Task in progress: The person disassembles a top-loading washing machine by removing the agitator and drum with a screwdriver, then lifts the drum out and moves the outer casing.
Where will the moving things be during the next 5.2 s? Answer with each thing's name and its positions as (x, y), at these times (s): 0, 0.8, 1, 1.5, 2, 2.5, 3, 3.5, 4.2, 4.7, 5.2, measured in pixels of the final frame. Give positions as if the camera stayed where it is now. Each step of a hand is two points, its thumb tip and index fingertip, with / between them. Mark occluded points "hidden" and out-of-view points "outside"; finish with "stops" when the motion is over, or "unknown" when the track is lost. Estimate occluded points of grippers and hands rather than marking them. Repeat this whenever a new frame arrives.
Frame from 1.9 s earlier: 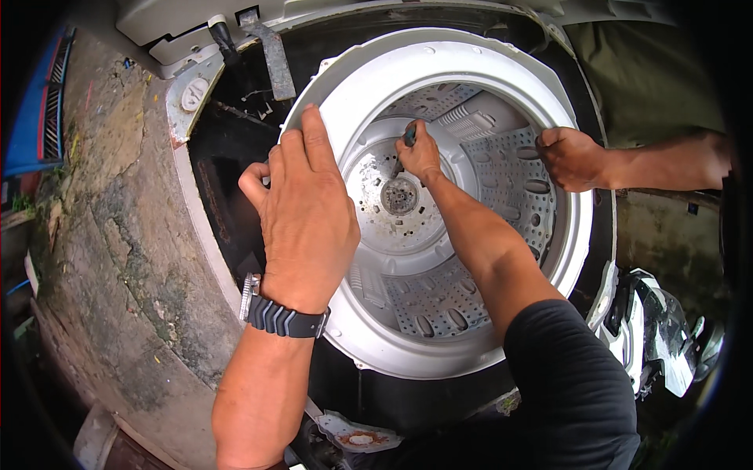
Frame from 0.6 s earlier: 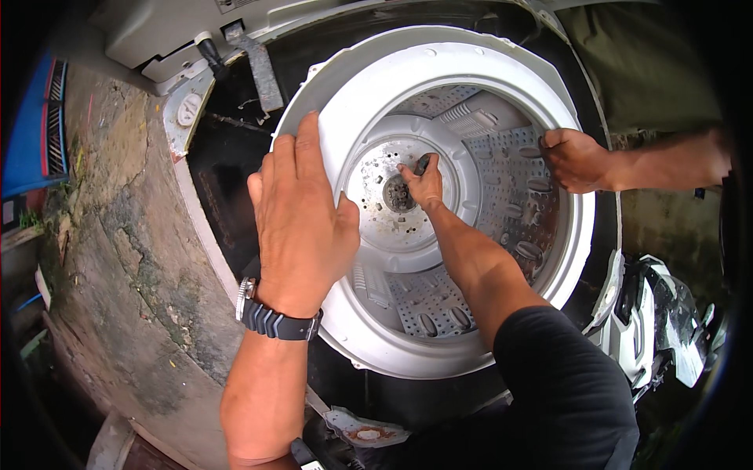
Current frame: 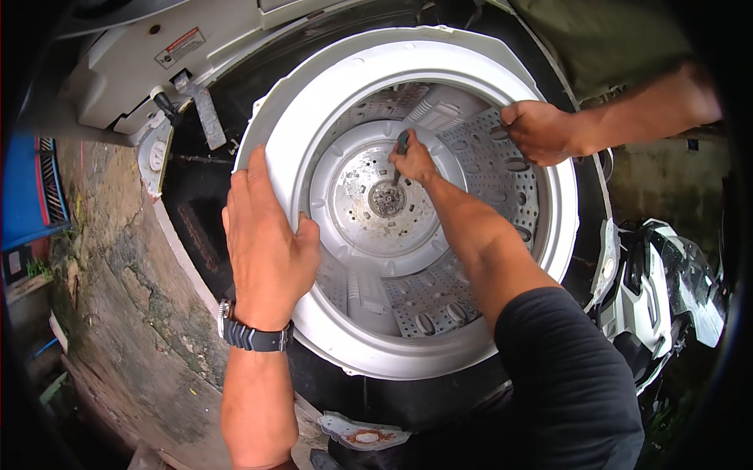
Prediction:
teal-handled pliers: (401, 149) (408, 165) (418, 150) (370, 187) (369, 177) (371, 182) (367, 182) (419, 166) (419, 153) (415, 172) (418, 177)
perforated steel drum with white rim: (414, 206) (421, 206) (419, 208) (413, 212) (386, 232) (379, 241) (388, 241) (405, 229) (410, 220) (415, 224) (425, 212)
right hand: (393, 155)/(404, 141) (404, 157)/(418, 147) (407, 154)/(420, 144) (373, 203)/(364, 181) (365, 188)/(361, 173) (372, 189)/(367, 173) (363, 191)/(354, 174) (405, 160)/(424, 149) (409, 158)/(428, 146) (399, 171)/(418, 163) (408, 175)/(427, 164)

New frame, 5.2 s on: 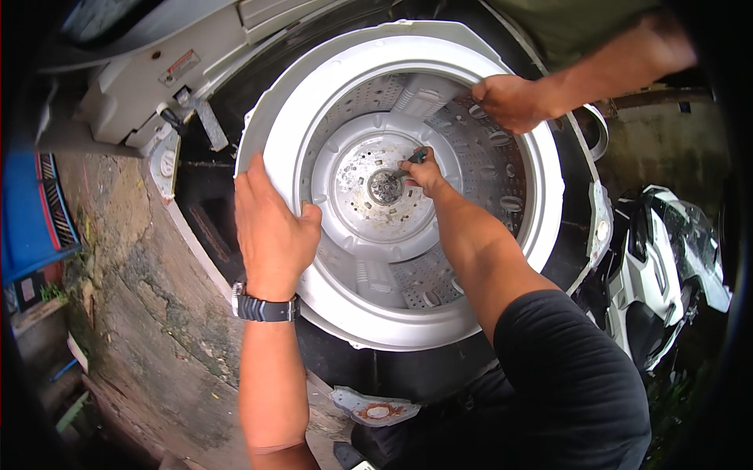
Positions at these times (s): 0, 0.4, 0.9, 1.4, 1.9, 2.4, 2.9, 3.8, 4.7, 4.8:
teal-handled pliers: (411, 162) (406, 183) (389, 199) (403, 206) (396, 207) (411, 212) (389, 290) (519, 454) outside hidden
perforated steel drum with white rim: (407, 188) (415, 183) (420, 182) (434, 181) (433, 174) (435, 192) (425, 186) (665, 287) (533, 172) (595, 167)
left hand: (302, 204)/(260, 151) (299, 206)/(256, 172) (302, 216)/(268, 173) (320, 229)/(285, 172) (322, 229)/(284, 174) (309, 217)/(270, 172) (277, 174)/(236, 90) (157, 273)/(163, 212) (284, 286)/(333, 251) (261, 299)/(323, 254)
right hand: (400, 162)/(418, 150) (405, 199)/(416, 179) (382, 223)/(404, 208) (390, 223)/(412, 217) (383, 226)/(404, 218) (402, 231)/(419, 228) (404, 331)/(415, 297) outside/(525, 425) unknown

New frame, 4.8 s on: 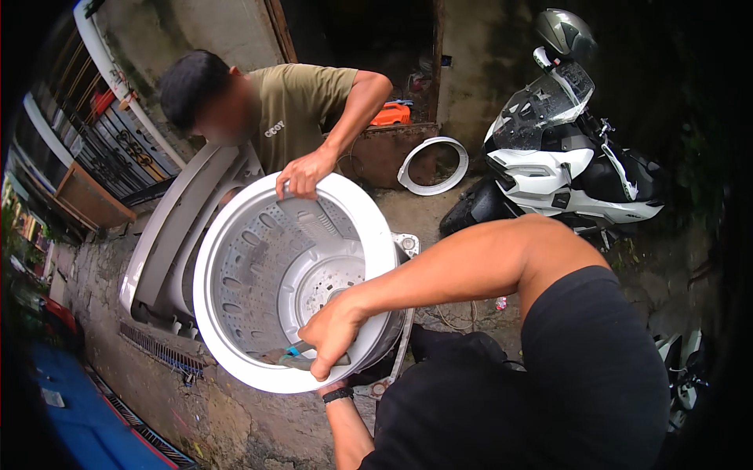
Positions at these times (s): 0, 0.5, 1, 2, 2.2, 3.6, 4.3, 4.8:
teal-handled pliers: (296, 354) (310, 375) (471, 124) (438, 90) (394, 103) (373, 75) (389, 67) (401, 62)
perforated steel drum with white rim: (301, 284) (318, 271) (320, 229) (381, 168) (408, 145) (381, 141) (388, 155) (402, 161)
grey washer top cover with control panel: (177, 241) (177, 241) (177, 241) (177, 241) (177, 241) (213, 222) (224, 235) (234, 236)
dark glass washer lid: (193, 271) (193, 271) (193, 271) (193, 271) (193, 271) (223, 241) (231, 248) (238, 246)
left hand: (296, 355)/(309, 337) (314, 356)/(330, 335) (329, 315)/(348, 288) (337, 252)/(358, 227) (333, 259)/(354, 244) (176, 239)/(151, 233) (183, 252)/(159, 246) (187, 265)/(163, 249)
right hand: (327, 375)/(327, 342) (365, 402)/(359, 356) (518, 181)/(443, 116) (483, 160)/(450, 65) (435, 166)/(402, 97) (425, 98)/(393, 65) (436, 89)/(409, 54) (434, 88)/(410, 62)

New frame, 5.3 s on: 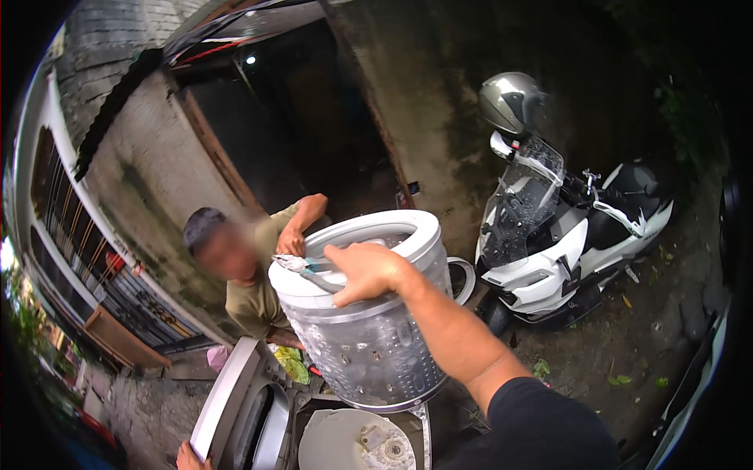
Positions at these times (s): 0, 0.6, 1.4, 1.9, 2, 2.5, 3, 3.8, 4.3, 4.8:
teal-handled pliers: (311, 270) (404, 243) (441, 416) (285, 434) (261, 417) (223, 403) (221, 416) (224, 426) (234, 455) outside
perforated steel drum with white rim: (367, 311) (389, 311) (278, 267) stops
grey washer top cover with control panel: (245, 411) (243, 416) (243, 423) (247, 439) (248, 435) (232, 442) (232, 441) (302, 434) (302, 441) (311, 448)
dark glass washer lid: (249, 425) (247, 422) (246, 431) (246, 441) (247, 438) hidden hidden (287, 432) (285, 441) (291, 447)
left hand: (206, 456)/(186, 440) (195, 456)/(178, 439) (211, 445)/(188, 427) (215, 436)/(194, 425) (215, 434)/(193, 421) (211, 451)/(188, 423) (188, 442)/(194, 425) (289, 450)/(299, 458) (288, 449)/(301, 452) (283, 457)/(297, 457)
right hand: (346, 299)/(347, 265) (415, 270)/(416, 248) (437, 421)/(432, 418) (268, 434)/(276, 430) (239, 419)/(253, 411) (193, 413)/(228, 399) (206, 420)/(212, 413) (224, 429)/(239, 417) outside/(258, 451) outside

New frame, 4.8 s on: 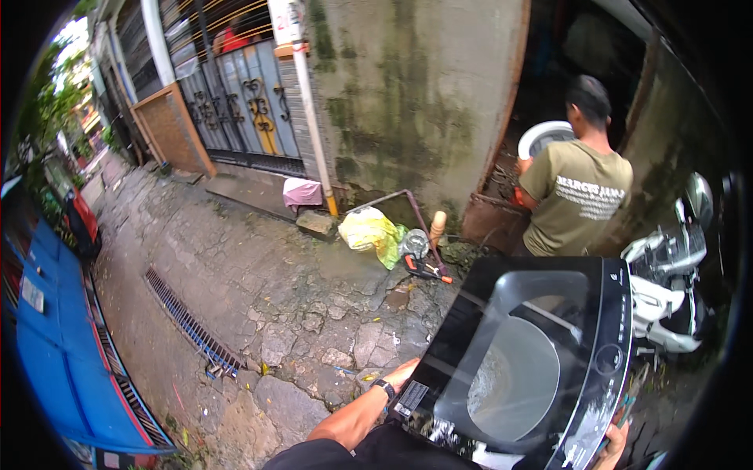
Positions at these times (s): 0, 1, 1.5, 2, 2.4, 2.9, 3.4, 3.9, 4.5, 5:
teal-handled pliers: (627, 405) (581, 425) (573, 425) (570, 428) (559, 434) outside outside hidden hidden hidden
grey washer top cover with control panel: (524, 358) (529, 372) (523, 373) (530, 375) stops
dark glass washer lid: (506, 352) (520, 365) (515, 364) (521, 370) (524, 366) (520, 372) stops
left hand: (434, 360)/(441, 362) (419, 361)/(408, 357) (424, 361)/(416, 358) (424, 358)/(419, 359) (412, 361)/(401, 361) (428, 414)/(412, 397) (452, 443)/(454, 430) (545, 441)/(551, 424) (546, 454)/(547, 437) (561, 437)/(562, 423)
right hand: (609, 434)/(612, 399) (576, 434)/(575, 422) (567, 429)/(567, 423) (565, 429)/(564, 423) (557, 433)/(558, 425) (536, 467)/(533, 466) outside outside (590, 450)/(587, 450) (594, 453)/(592, 456)

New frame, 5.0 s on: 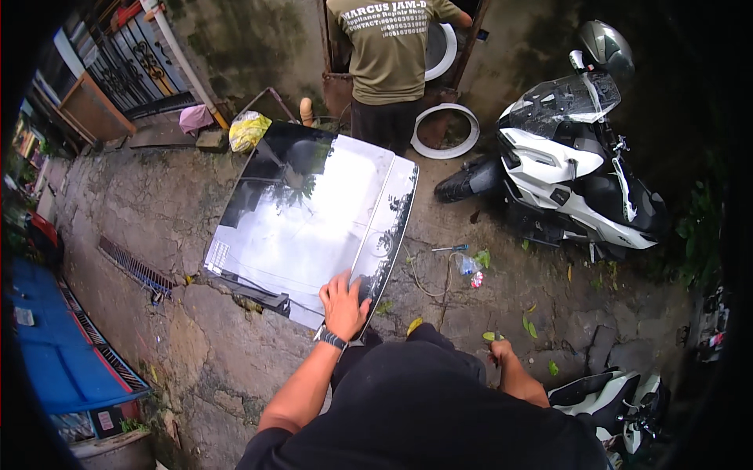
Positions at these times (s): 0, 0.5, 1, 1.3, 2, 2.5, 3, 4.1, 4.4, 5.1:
teal-handled pliers: hidden (481, 313) (479, 253) (480, 248) (484, 259) (490, 254) (484, 256) (492, 290) (490, 282) (482, 281)
dark glass washer lid: (294, 217) (294, 217) (300, 217) (307, 214) (292, 184) (258, 154) (195, 158) (179, 167) (168, 173) (177, 153)
left hand: (368, 302)/(361, 281) (351, 278)/(346, 255) (347, 281)/(358, 257) (352, 276)/(356, 259) (296, 269)/(317, 233) (219, 231)/(245, 184) (148, 183)/(158, 139) (110, 206)/(92, 205) (120, 218)/(100, 227) (364, 242)/(370, 246)
right hand: (491, 346)/(489, 350) (479, 317)/(480, 325) (481, 264)/(481, 271) (479, 254)/(480, 259) (480, 268)/(481, 271) (485, 258)/(485, 260) (480, 262)/(481, 259) (488, 292)/(489, 292) (486, 289)/(490, 283) (477, 291)/(479, 285)

